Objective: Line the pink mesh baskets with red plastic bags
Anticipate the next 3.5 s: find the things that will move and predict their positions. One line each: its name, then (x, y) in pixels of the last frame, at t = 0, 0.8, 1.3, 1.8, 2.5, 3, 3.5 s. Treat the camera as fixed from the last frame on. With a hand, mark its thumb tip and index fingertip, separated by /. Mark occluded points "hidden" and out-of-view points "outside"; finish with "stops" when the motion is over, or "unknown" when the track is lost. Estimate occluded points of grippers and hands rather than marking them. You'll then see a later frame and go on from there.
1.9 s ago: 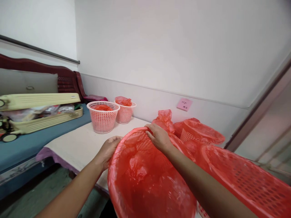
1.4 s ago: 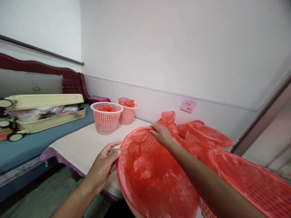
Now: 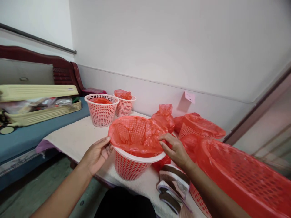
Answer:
left hand: (112, 139)/(111, 136) (110, 140)/(110, 139) (111, 142)/(111, 141) (110, 146)/(112, 144) (113, 150)/(114, 151) (104, 152)/(105, 152) (133, 149)/(128, 157)
right hand: (162, 141)/(159, 141) (168, 153)/(166, 155) (166, 153)/(164, 155) (169, 163)/(166, 162) (167, 164)/(163, 161) (170, 164)/(165, 160) (171, 156)/(168, 153)

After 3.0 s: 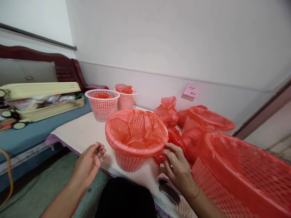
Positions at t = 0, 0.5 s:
left hand: (100, 144)/(101, 144) (125, 141)/(122, 149)
right hand: (166, 157)/(161, 152) (168, 148)/(165, 146)

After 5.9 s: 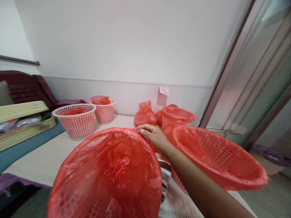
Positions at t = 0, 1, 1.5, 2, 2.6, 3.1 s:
pink mesh basket: (109, 179) (109, 177) (111, 169) (116, 161) (117, 156) (115, 157)
red plastic liner bag: (110, 173) (111, 171) (111, 166) (115, 151) (117, 141) (116, 147)
right hand: (139, 130)/(136, 130) (140, 136)/(138, 137) (144, 137)/(147, 138) unknown

